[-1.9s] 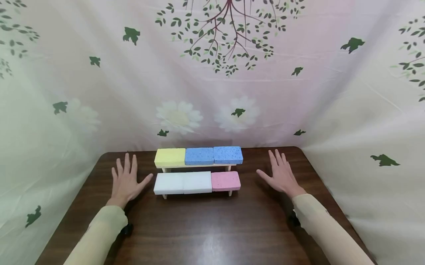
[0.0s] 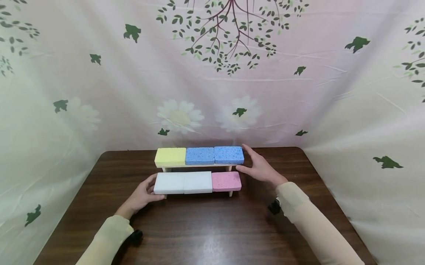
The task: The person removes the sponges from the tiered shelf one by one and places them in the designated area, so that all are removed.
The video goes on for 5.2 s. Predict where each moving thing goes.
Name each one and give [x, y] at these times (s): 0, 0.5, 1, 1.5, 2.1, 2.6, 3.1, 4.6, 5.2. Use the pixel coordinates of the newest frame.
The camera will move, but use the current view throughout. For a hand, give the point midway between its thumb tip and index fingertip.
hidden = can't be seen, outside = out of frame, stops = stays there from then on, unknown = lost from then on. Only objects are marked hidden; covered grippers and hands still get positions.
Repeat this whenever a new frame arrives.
blue sponge: [229, 155] [229, 155] [231, 155] [238, 155] [249, 157] [253, 160] [252, 168] stops
right hand: [243, 156] [242, 155] [243, 155] [251, 156] [262, 158] [267, 161] [265, 167] [262, 171] [262, 168]

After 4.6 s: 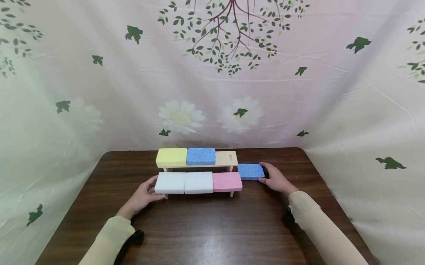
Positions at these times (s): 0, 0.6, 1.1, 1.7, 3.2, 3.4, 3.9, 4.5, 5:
right hand: [264, 172] [263, 169] [253, 159] [238, 155] [215, 155] [213, 155] [213, 156] [216, 156] [221, 156]

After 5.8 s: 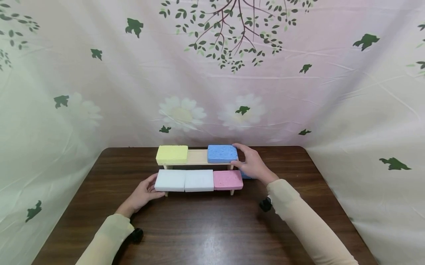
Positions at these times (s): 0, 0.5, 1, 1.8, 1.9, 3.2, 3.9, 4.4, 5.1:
blue sponge: [222, 154] [228, 153] [234, 153] [244, 152] [245, 152] [262, 158] [273, 162] [277, 165] [278, 170]
right hand: [235, 154] [242, 153] [247, 153] [258, 153] [259, 153] [276, 159] [287, 163] [292, 165] [292, 170]

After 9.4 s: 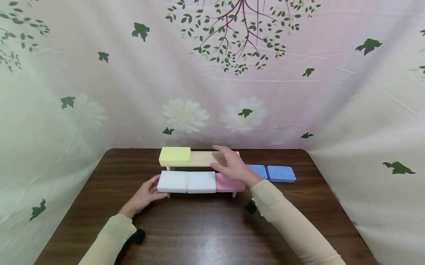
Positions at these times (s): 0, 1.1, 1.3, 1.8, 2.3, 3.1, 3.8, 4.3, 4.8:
yellow sponge: [175, 155] [175, 155] [175, 155] [175, 155] [175, 156] [181, 156] [190, 157] [200, 158] [208, 158]
right hand: [214, 155] [195, 157] [193, 157] [190, 156] [188, 155] [193, 156] [203, 157] [213, 158] [221, 159]

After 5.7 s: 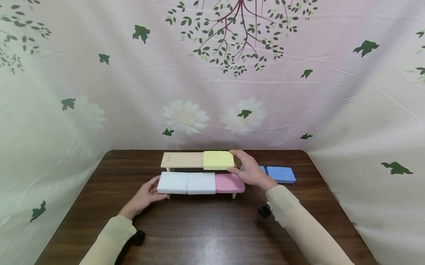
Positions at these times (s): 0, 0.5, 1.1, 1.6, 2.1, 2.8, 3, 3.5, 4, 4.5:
yellow sponge: [218, 160] [222, 161] [229, 160] [236, 158] [244, 158] [256, 158] [260, 159] [271, 161] [280, 164] [288, 166]
right hand: [231, 161] [235, 162] [243, 161] [250, 161] [258, 160] [270, 161] [275, 162] [286, 164] [296, 166] [303, 169]

